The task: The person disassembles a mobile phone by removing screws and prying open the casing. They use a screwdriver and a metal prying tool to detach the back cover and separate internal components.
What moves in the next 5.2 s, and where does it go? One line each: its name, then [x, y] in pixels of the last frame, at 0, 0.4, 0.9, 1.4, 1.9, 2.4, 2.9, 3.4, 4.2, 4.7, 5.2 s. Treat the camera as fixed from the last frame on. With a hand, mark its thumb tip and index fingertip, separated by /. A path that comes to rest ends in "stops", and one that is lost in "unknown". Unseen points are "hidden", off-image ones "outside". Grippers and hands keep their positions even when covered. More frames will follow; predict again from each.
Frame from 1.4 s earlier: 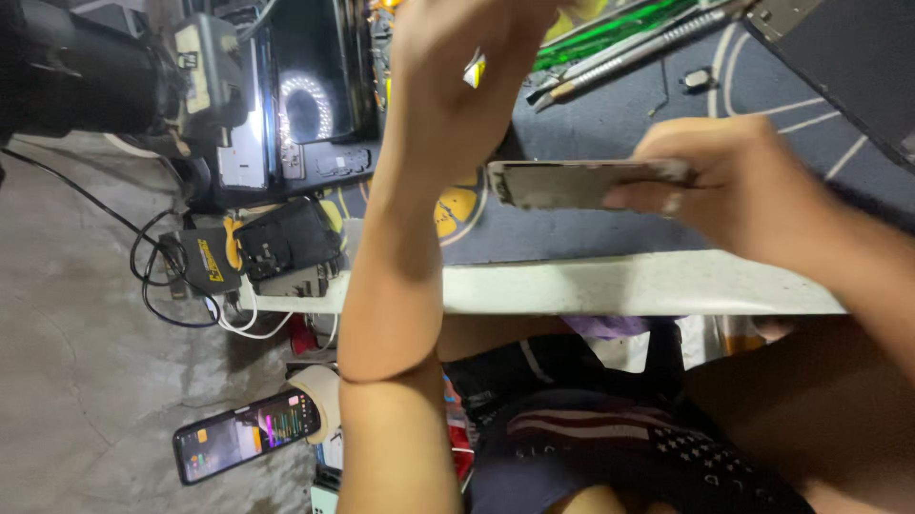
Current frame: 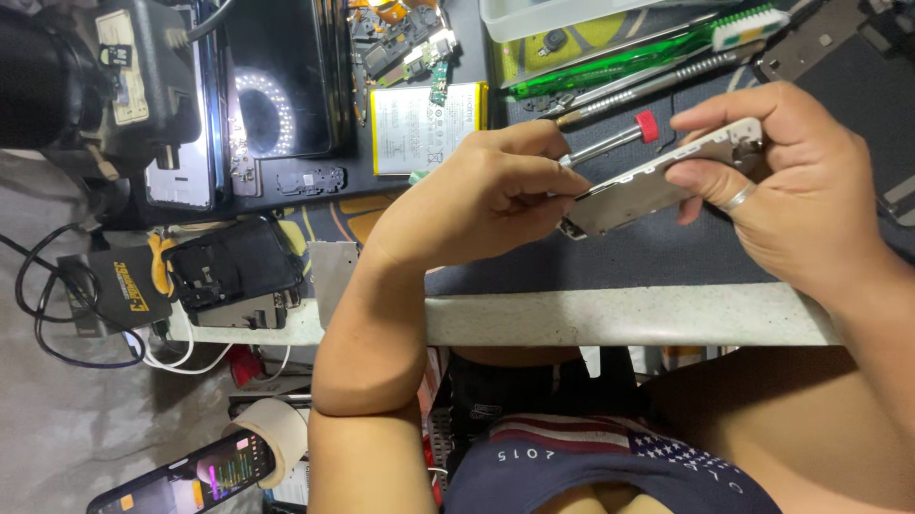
white phone screen assembly with metal backplate: [658, 181] [654, 230] [686, 175] [712, 189] [715, 192] [680, 197] [667, 207] stops
metal precision screwdriver with red cap: [600, 146] [621, 132] [589, 75] [344, 72] [331, 92] [512, 117] [550, 150] [538, 158] hidden hidden hidden
left hand: [563, 209]/[585, 191] [618, 227]/[618, 190] [618, 155]/[611, 132] [407, 137]/[383, 67] [365, 113]/[324, 69] [535, 138]/[494, 90] [572, 155]/[545, 118] [572, 154]/[549, 117] [587, 153]/[575, 121] [587, 168]/[596, 147] [589, 161]/[588, 123]
right hand: [679, 178]/[687, 129] [658, 210]/[714, 111] [688, 205]/[746, 94] [710, 200]/[708, 118] [714, 198]/[709, 123] [680, 211]/[664, 134] [663, 217]/[641, 145] [661, 217]/[636, 145] stops

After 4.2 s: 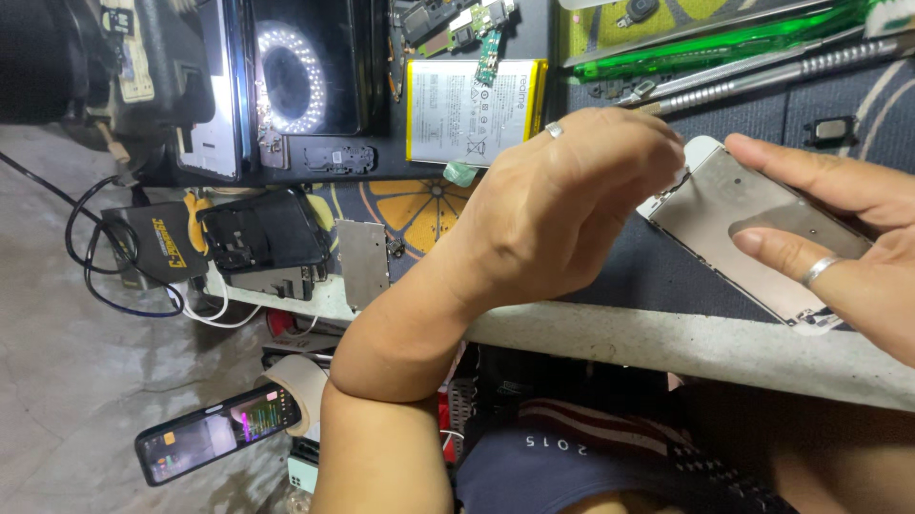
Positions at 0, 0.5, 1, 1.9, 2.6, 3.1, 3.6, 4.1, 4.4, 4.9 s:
white phone screen assembly with metal backplate: [748, 231] [748, 230] [747, 232] [739, 229] [685, 237] [688, 230] [684, 232] [687, 228] [682, 227] [686, 236]
metal precision screwdriver with red cap: hidden hidden hidden hidden [577, 182] [621, 180] [611, 184] [602, 188] [597, 190] hidden
left hand: [665, 176]/[659, 147] [662, 194]/[680, 177] [666, 185]/[676, 152] [673, 191]/[689, 163] [631, 170]/[623, 158] [613, 209]/[604, 205] [609, 214]/[606, 215] [623, 206]/[616, 170] [617, 210]/[619, 177] [615, 208]/[656, 171]
right hand: [739, 245]/[724, 155] [736, 244]/[721, 154] [735, 242]/[720, 152] [727, 239]/[718, 156] [681, 252]/[684, 162] [686, 240]/[687, 156] [683, 241]/[684, 158] [685, 238]/[684, 154] [676, 242]/[672, 159] [681, 245]/[678, 162]

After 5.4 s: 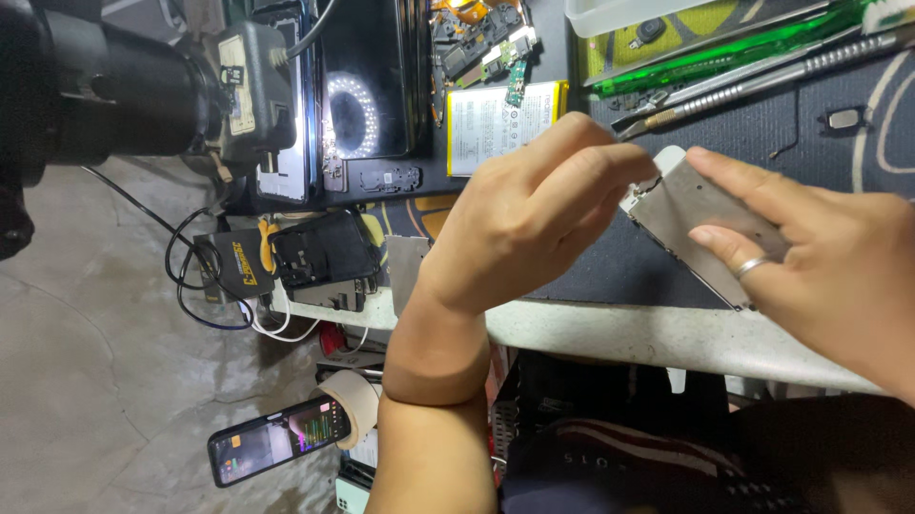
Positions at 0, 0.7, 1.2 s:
left hand: [636, 182]/[638, 149] [637, 217]/[655, 180] [657, 196]/[629, 177]

